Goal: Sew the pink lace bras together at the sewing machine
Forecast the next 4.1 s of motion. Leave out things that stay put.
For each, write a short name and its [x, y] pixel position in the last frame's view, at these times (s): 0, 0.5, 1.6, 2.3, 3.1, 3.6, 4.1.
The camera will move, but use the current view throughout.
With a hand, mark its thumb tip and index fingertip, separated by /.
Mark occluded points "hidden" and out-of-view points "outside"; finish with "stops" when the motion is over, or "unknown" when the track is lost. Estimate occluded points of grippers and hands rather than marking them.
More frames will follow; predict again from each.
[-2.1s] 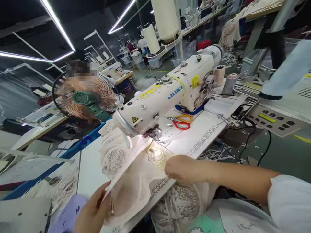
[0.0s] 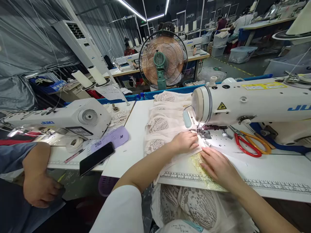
pink lace bra: [166, 139] [167, 137] [168, 134] [170, 132] [168, 113] stops
pink lace bra: [192, 207] [192, 207] [192, 207] [192, 207] [193, 212] [200, 219] [211, 185]
left hand: [199, 145]/[197, 140] [198, 145]/[197, 139] [199, 144]/[195, 145] [178, 158]/[172, 159] [176, 204]/[182, 201] [177, 217]/[182, 206] [162, 171]/[182, 167]
right hand: [202, 163]/[199, 155] [202, 162]/[200, 155] [202, 160]/[200, 152] [203, 160]/[200, 153] [222, 210]/[215, 192] [225, 227]/[221, 224] [249, 172]/[234, 169]

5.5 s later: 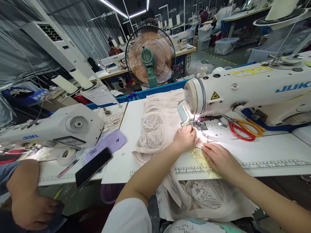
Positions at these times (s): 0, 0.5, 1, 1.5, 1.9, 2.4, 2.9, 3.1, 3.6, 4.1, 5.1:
pink lace bra: [163, 146] [162, 143] [161, 144] [163, 146] [162, 144] [160, 143] [162, 142] [162, 138] [163, 139] [165, 147] [170, 149]
left hand: [199, 139]/[194, 132] [198, 139]/[194, 134] [196, 136]/[194, 128] [195, 147]/[198, 139] [194, 145]/[195, 138] [190, 139]/[193, 133] [185, 130]/[188, 127] [178, 130]/[180, 127] [151, 144]/[154, 137] [158, 135]/[159, 135] [196, 142]/[195, 135]
right hand: [205, 154]/[200, 149] [205, 154]/[200, 149] [203, 153]/[197, 147] [201, 152]/[195, 145] [202, 152]/[196, 146] [203, 152]/[197, 147] [181, 173]/[177, 162] [178, 181]/[174, 168] [206, 168]/[196, 170] [209, 142]/[208, 146] [195, 152]/[193, 147]

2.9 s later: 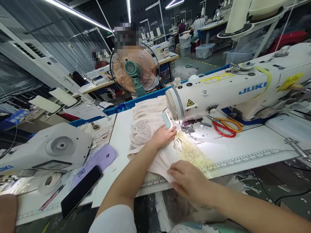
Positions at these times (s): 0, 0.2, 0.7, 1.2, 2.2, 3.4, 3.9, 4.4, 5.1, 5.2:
pink lace bra: [153, 152] [153, 148] [153, 149] [157, 157] [162, 158] [161, 153] [160, 153] [159, 148] [155, 144] [155, 144]
left hand: [174, 137]/[177, 133] [167, 138]/[170, 134] [141, 156]/[145, 149] [148, 146]/[149, 145] [186, 148]/[185, 140] [185, 144]/[183, 135] [185, 144]/[183, 135] [183, 140]/[181, 134] [185, 143]/[187, 143] [184, 140]/[185, 141]
right hand: [173, 183]/[168, 171] [172, 191]/[167, 178] [196, 174]/[187, 176] [196, 145]/[197, 149] [186, 158]/[183, 152] [193, 160]/[189, 148] stops

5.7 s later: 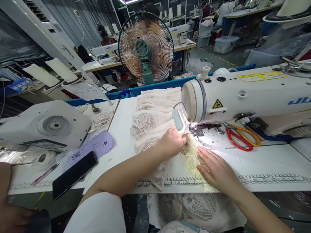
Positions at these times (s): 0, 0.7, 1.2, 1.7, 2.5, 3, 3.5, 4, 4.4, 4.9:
pink lace bra: [155, 139] [153, 129] [151, 124] stops
pink lace bra: [187, 209] [187, 209] [191, 212] [198, 221] [156, 154] [159, 151] [159, 150] [159, 148] [159, 147] [161, 149]
left hand: [184, 141]/[182, 142] [160, 160]/[157, 147] [164, 231]/[172, 224] outside/[178, 227] unknown
right hand: [199, 166]/[196, 154] [216, 216]/[205, 204] [210, 202]/[208, 193] [221, 218]/[223, 213] [196, 155]/[193, 151] [191, 149]/[189, 149] [201, 167]/[196, 158] [199, 165]/[195, 156] [193, 163]/[188, 153] [192, 163]/[186, 156]

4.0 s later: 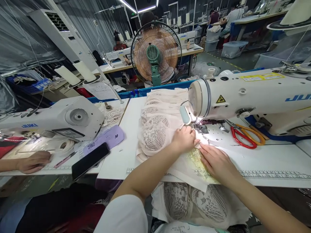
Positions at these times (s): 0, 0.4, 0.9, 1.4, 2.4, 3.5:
left hand: [200, 140]/[194, 133] [196, 137]/[193, 130] [192, 148]/[195, 142] [187, 146]/[194, 142] [186, 143]/[194, 141] [186, 139]/[192, 137]
right hand: [203, 157]/[199, 150] [197, 155]/[192, 147] [196, 155]/[191, 149] [207, 157]/[202, 152] stops

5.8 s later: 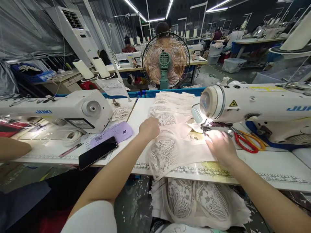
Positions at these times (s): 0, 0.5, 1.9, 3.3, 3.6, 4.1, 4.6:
pink lace bra: [174, 142] [175, 140] [175, 135] [176, 134] [175, 133] stops
left hand: [158, 129]/[160, 127] [197, 123]/[193, 124] [206, 139]/[200, 134] [205, 138]/[202, 134] [206, 136]/[201, 134] [202, 143]/[205, 142] [199, 140]/[204, 140]
right hand: [208, 140]/[205, 140] [190, 155]/[187, 147] [208, 151]/[205, 147] stops

